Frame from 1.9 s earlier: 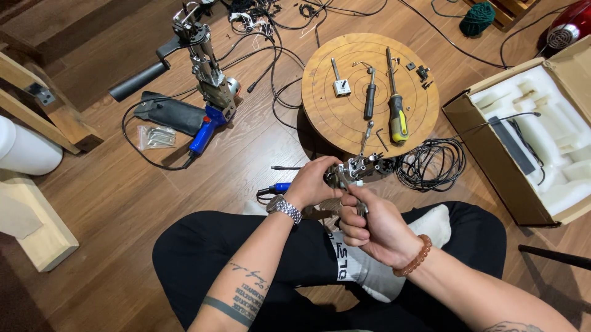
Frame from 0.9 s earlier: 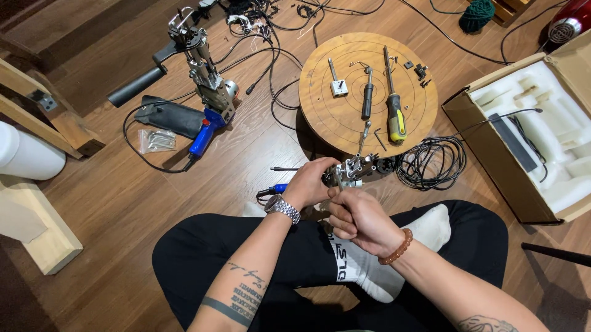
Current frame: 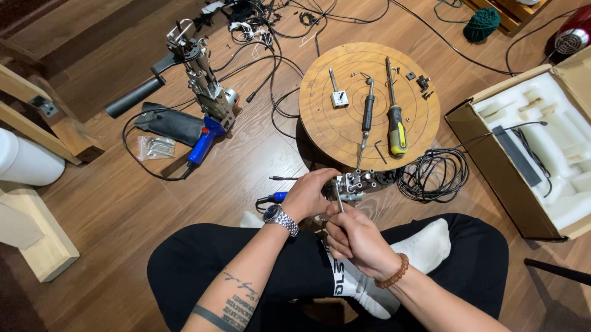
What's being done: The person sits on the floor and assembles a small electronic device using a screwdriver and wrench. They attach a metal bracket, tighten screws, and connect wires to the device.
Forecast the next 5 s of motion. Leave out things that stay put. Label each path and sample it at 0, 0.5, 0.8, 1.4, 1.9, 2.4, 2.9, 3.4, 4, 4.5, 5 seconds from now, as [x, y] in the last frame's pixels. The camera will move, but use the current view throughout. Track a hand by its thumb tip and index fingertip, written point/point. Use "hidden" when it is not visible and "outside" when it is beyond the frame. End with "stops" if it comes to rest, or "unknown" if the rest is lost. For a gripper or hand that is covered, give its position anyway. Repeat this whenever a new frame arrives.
silver open-end wrench: [340, 204] [344, 218] [342, 217] [337, 200] [338, 201] [341, 227] [437, 164] [425, 114] [425, 118] stops
square metal block with needle shaft: [339, 97] [339, 97] [339, 97] [339, 97] [339, 97] [339, 97] [339, 97] [339, 97] [339, 97] [338, 94] [364, 114]
left hand: [333, 202]/[341, 174] [334, 203]/[342, 182] [340, 214]/[340, 181] [337, 201]/[339, 184] [337, 202]/[341, 183] [340, 199]/[341, 187] [350, 208]/[340, 184] [351, 213]/[347, 175] [338, 211]/[348, 177] [350, 211]/[345, 163] [347, 176]/[346, 148]
right hand: [331, 218]/[327, 218] [332, 194]/[337, 212] [330, 194]/[337, 211] [329, 203]/[339, 220] [328, 207]/[335, 222] [327, 204]/[334, 223] [428, 177]/[426, 179] [424, 121]/[426, 109] [392, 102]/[391, 97] [329, 102]/[345, 99] [364, 128]/[364, 102]

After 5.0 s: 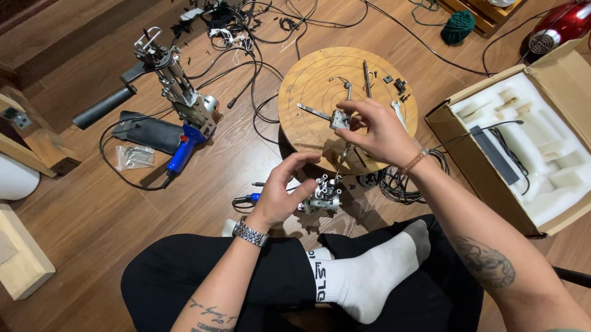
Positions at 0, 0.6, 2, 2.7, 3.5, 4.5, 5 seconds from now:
square metal block with needle shaft: [338, 119] [344, 149] [345, 184] [344, 185] [343, 188] [338, 185] [337, 184]
left hand: [321, 182]/[321, 154] [337, 164]/[332, 134] [337, 207]/[341, 174] [347, 208]/[345, 173] [344, 207]/[344, 176] [329, 200]/[327, 176] [328, 202]/[326, 174]
right hand: [339, 132]/[338, 107] [347, 166]/[348, 138] [350, 201]/[351, 168] [350, 200]/[353, 174] [346, 205]/[346, 187] [338, 204]/[341, 186] [336, 204]/[339, 177]

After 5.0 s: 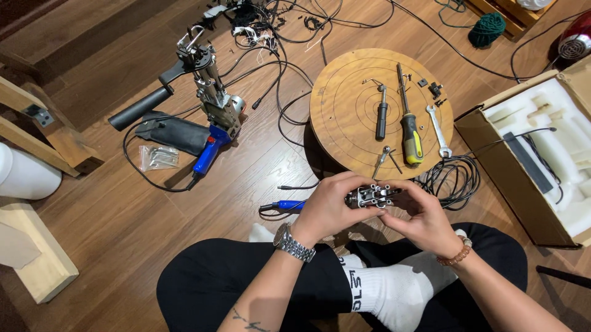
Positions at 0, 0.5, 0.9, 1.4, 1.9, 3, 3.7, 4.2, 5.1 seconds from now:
left hand: [381, 214]/[377, 184] [392, 201]/[394, 187] [392, 199]/[393, 192] [390, 198]/[385, 186] [388, 198]/[386, 188] [388, 198]/[385, 191] unknown

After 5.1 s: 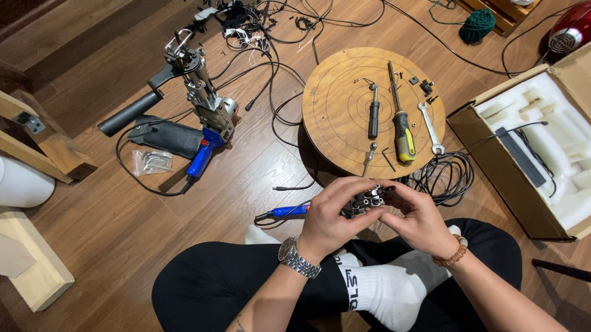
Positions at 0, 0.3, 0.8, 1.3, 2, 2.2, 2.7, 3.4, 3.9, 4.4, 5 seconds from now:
blue-handled tufting gun with linkage rod: [360, 203] [359, 201] [358, 199] [358, 199] [360, 198] [360, 200] [360, 199] [374, 200] [375, 203] stops
left hand: [382, 208]/[374, 183] [382, 211]/[375, 176] [376, 206]/[372, 179] [374, 205]/[372, 179] [381, 211]/[369, 174] [383, 215]/[374, 174] [378, 210]/[378, 182] [394, 211]/[392, 184] [393, 214]/[391, 184] [399, 218]/[397, 183] [397, 216]/[396, 184]
right hand: [376, 212]/[375, 184] [375, 213]/[375, 182] [374, 211]/[374, 181] [371, 208]/[370, 185] [381, 210]/[382, 173] [420, 161]/[419, 138] [433, 125]/[435, 110] [421, 176]/[415, 165] [371, 173]/[384, 152] [377, 174]/[379, 159] [397, 184]/[392, 170]

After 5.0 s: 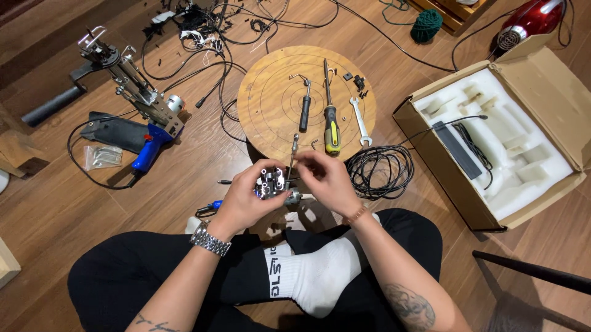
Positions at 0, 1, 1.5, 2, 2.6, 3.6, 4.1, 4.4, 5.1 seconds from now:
small bent metal hook: [299, 77] [299, 77] [299, 75] [287, 129] [303, 166] [297, 165] stops
left hand: [288, 195]/[285, 165] [280, 200]/[279, 162] [269, 204]/[260, 155] [276, 214]/[262, 161] [296, 196]/[290, 159] [292, 189]/[290, 173] stops
right hand: [298, 168]/[294, 155] [294, 179]/[290, 164] [302, 83]/[304, 74] [299, 132]/[291, 122] [315, 171]/[307, 161] [302, 171]/[295, 161] [309, 173]/[301, 148] [301, 156]/[303, 131] [301, 167]/[299, 151]

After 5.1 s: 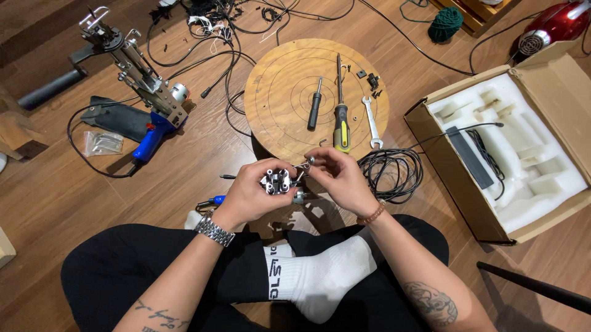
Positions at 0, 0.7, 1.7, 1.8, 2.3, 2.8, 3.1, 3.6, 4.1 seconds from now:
right hand: [307, 168]/[307, 151] [305, 172]/[302, 158] [300, 191]/[296, 175] [296, 191]/[294, 175] [292, 195]/[290, 179] [286, 186]/[289, 177] [288, 199]/[294, 177] [305, 189]/[302, 174] [297, 187]/[297, 170]

